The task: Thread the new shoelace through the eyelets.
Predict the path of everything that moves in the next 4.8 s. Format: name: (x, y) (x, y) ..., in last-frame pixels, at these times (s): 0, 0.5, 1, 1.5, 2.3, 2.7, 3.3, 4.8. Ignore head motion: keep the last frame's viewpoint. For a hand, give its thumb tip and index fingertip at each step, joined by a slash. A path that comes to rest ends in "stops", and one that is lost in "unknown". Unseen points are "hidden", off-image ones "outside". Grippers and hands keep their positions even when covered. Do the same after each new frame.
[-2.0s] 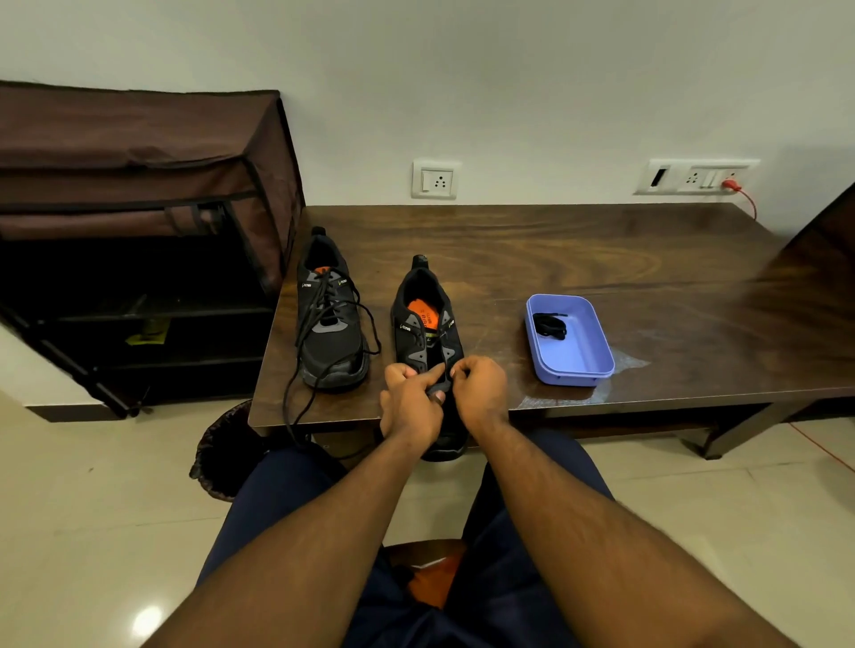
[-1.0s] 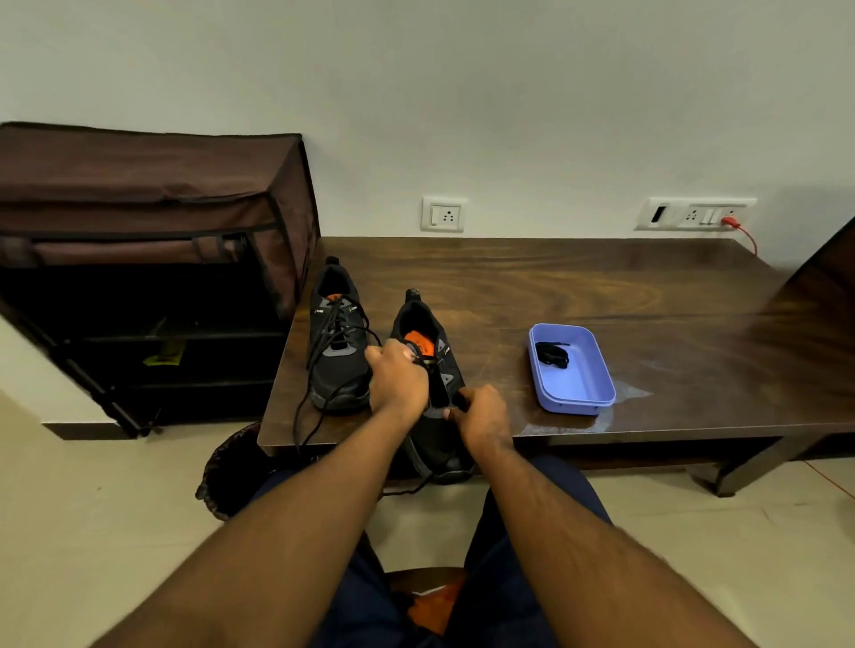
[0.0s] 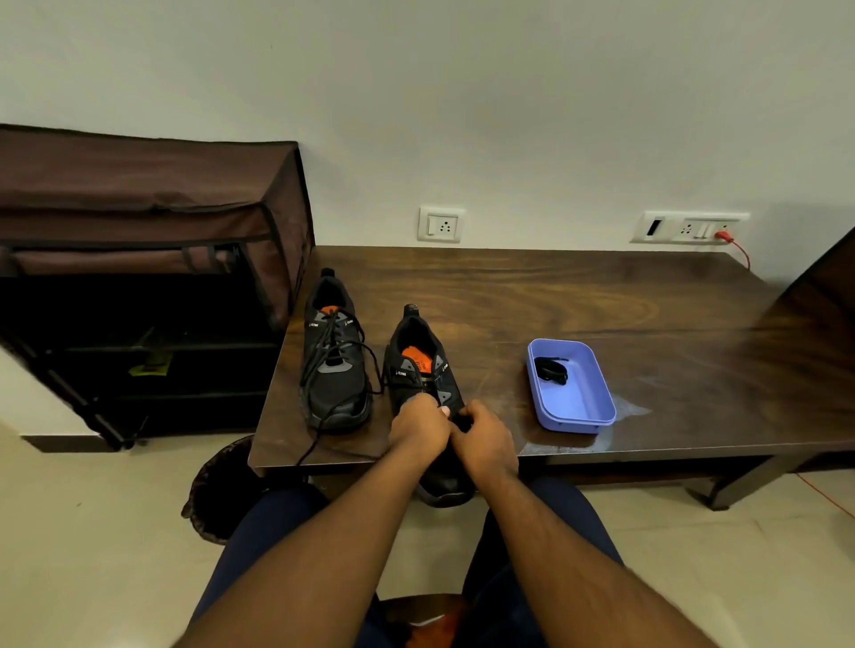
black sneaker with orange insole: (426, 394) (430, 409) (431, 408) (444, 431) (441, 427) (433, 416) (432, 426) (429, 420)
black shoelace: (444, 412) (436, 315) (425, 365) (450, 356) (444, 361) (440, 401) (405, 424) (436, 436)
left hand: (440, 406)/(440, 421) (423, 208)/(434, 227) (425, 368)/(421, 346) (446, 417)/(432, 361) (416, 414)/(406, 389) (411, 482)/(417, 506) (405, 386)/(410, 354) (432, 435)/(426, 413)
right hand: (441, 417)/(452, 420) (446, 419)/(457, 415) (449, 420)/(462, 413) (467, 368)/(459, 341) (464, 353)/(447, 340) (431, 449)/(416, 434) (423, 440)/(421, 378) (434, 434)/(437, 429)

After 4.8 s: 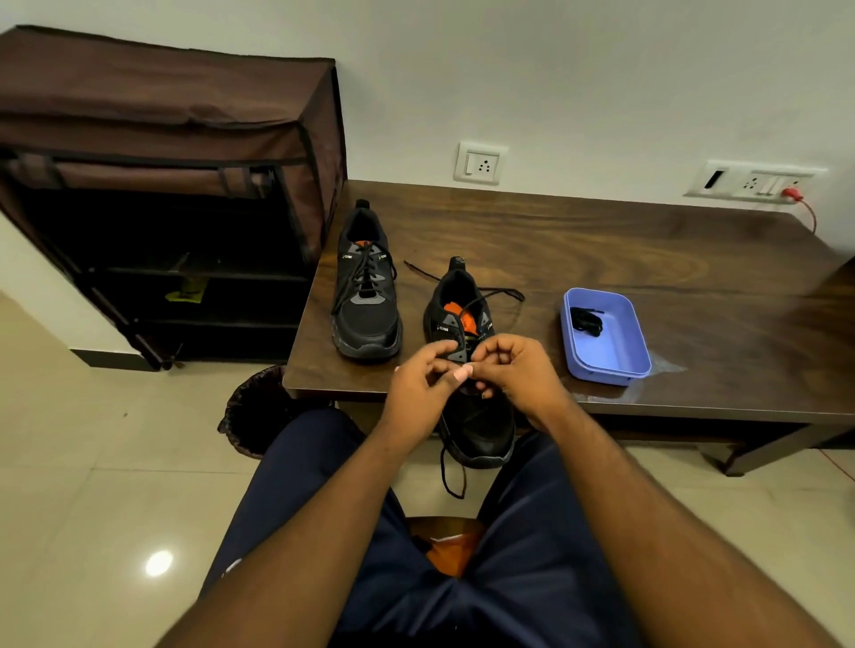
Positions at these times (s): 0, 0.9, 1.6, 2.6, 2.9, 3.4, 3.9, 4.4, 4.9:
black shoelace: (469, 371) (455, 378) (458, 378) (465, 361) (467, 337) (469, 335) (483, 286) (477, 331) (470, 331)
left hand: (465, 369)/(460, 349) (445, 375)/(452, 377) (448, 374)/(455, 385) (458, 383)/(453, 336) (459, 393)/(452, 339) (471, 394)/(452, 340) (474, 397)/(460, 343) (507, 410)/(474, 322) (508, 420)/(461, 318)
right hand: (467, 369)/(470, 365) (468, 376)/(461, 374) (474, 376)/(459, 382) (466, 380)/(462, 382) (494, 306)/(485, 296) (480, 321)/(462, 290) (500, 245)/(499, 240) (486, 325)/(474, 321) (477, 327)/(472, 325)

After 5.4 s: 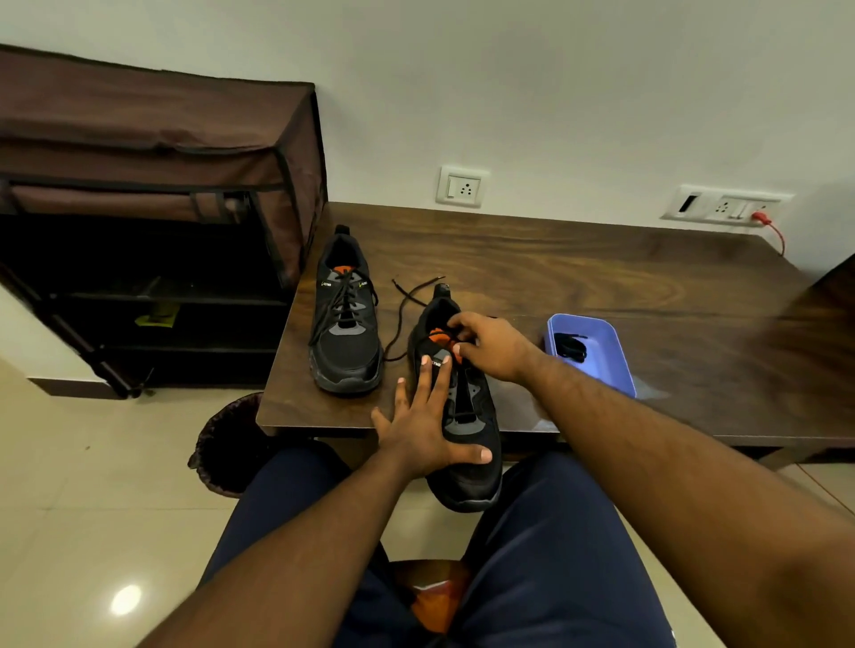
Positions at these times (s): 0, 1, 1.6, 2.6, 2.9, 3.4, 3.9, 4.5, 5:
black shoelace: (457, 357) (532, 397) (438, 402) (481, 415) (455, 405) (461, 395) (469, 401) (476, 404) (545, 308)
left hand: (493, 459)/(449, 358) (424, 457)/(435, 434) (390, 399)/(412, 420) (470, 418)/(475, 410) (447, 393)/(454, 397) (454, 387)/(461, 397) (461, 395)/(470, 404) (464, 396)/(473, 403) (484, 423)/(448, 376)
right hand: (458, 349)/(449, 325) (570, 325)/(563, 313) (470, 423)/(457, 399) (480, 411)/(480, 409) (499, 394)/(497, 387) (470, 402)/(475, 421) (481, 397)/(475, 413) (484, 405)/(476, 407) (646, 224)/(641, 212)

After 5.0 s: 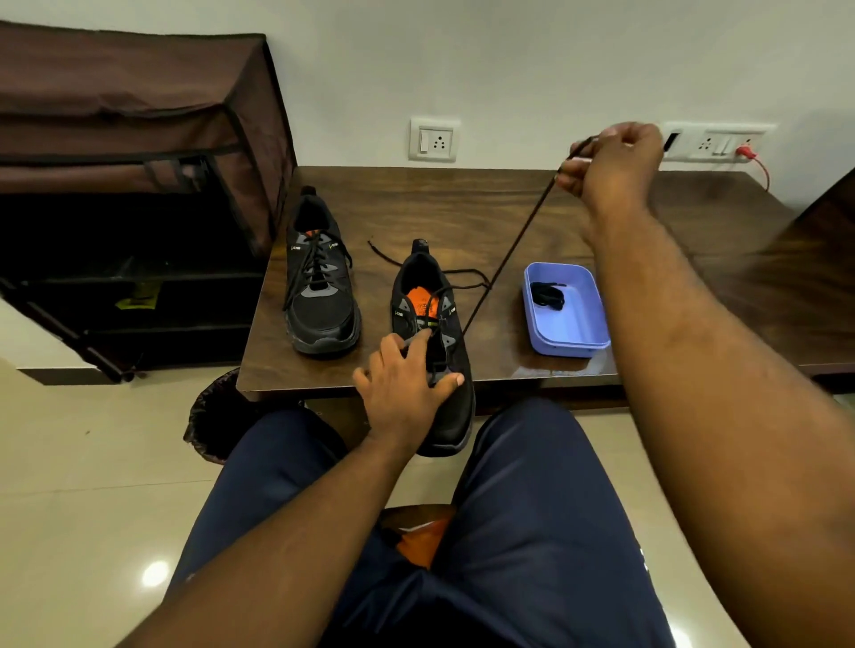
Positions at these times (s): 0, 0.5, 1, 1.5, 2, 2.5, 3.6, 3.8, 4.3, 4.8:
black shoelace: (512, 251) (458, 333) (543, 266) (465, 322) (451, 300) (411, 307) (405, 365) (419, 348) (412, 361) (425, 353)
left hand: (458, 371)/(421, 328) (455, 369)/(419, 325) (461, 368)/(418, 327) (460, 368)/(419, 326) (444, 366)/(421, 319) (451, 339)/(443, 332) (391, 364)/(391, 370) (332, 362)/(340, 363) (394, 352)/(391, 319) (418, 372)/(403, 343)
right hand: (608, 153)/(601, 140) (451, 345)/(449, 348) (587, 185)/(575, 177) (474, 322)/(460, 319) (449, 304)/(445, 268) (403, 278)/(394, 258) (412, 365)/(404, 365) (492, 337)/(488, 344) (420, 360)/(413, 355) (430, 348)/(424, 356)

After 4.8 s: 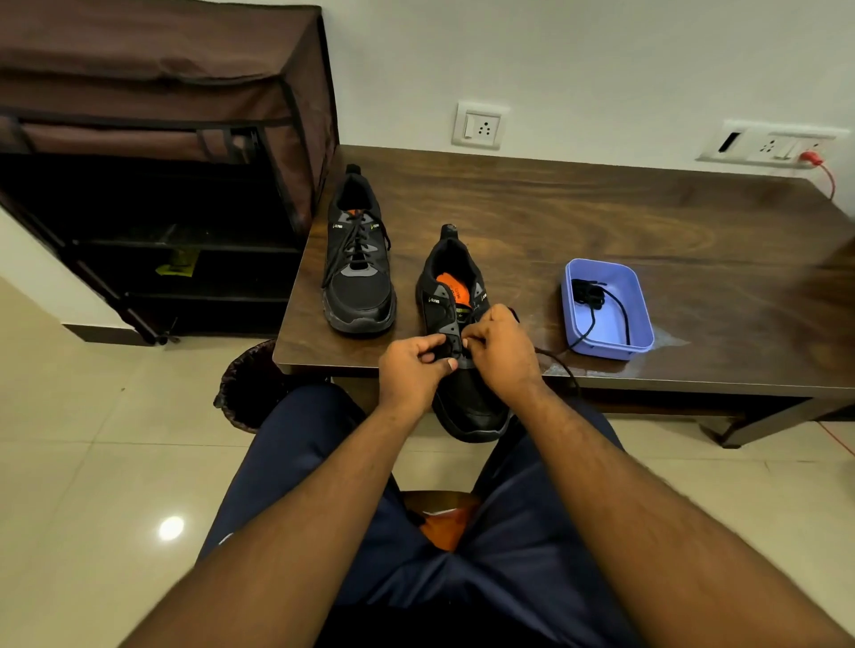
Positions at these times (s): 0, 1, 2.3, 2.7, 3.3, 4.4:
black shoelace: (462, 342) (453, 343) (372, 339) (450, 334) (379, 336) (438, 344)
left hand: (454, 360)/(441, 330) (443, 339)/(444, 338) (263, 318)/(234, 320) (442, 325)/(444, 335) (238, 305)/(249, 296) (402, 359)/(396, 335)
right hand: (468, 337)/(461, 345) (458, 345)/(459, 368) (454, 373)/(475, 331) (448, 371)/(490, 304) (446, 366)/(483, 317) (488, 349)/(474, 346)

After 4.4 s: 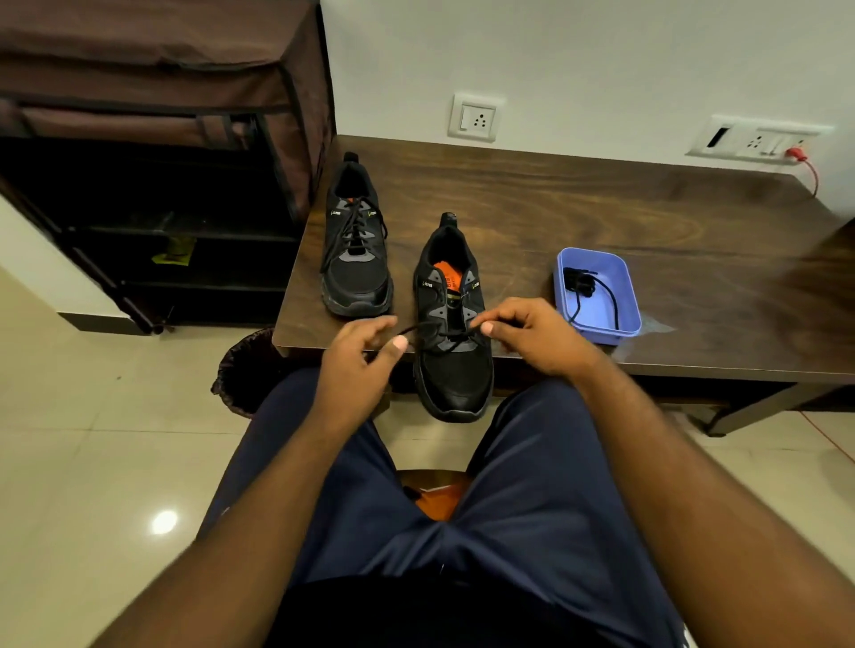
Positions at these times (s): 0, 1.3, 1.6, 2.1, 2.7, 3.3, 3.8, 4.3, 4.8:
black shoelace: (434, 325) (454, 313) (457, 315) (457, 319) (466, 320) (535, 243) (473, 310) (509, 241) (485, 276)
left hand: (400, 338)/(394, 316) (447, 304)/(454, 308) (451, 308)/(457, 314) (447, 314)/(454, 318) (457, 318)/(465, 326) (471, 337)/(444, 309) stops
right hand: (482, 329)/(469, 327) (456, 316)/(467, 324) (470, 312)/(465, 321) (470, 316)/(465, 317) (473, 315)/(462, 326) (615, 181)/(608, 173) (464, 319)/(472, 323) (515, 245)/(520, 266) (479, 281)/(484, 294)

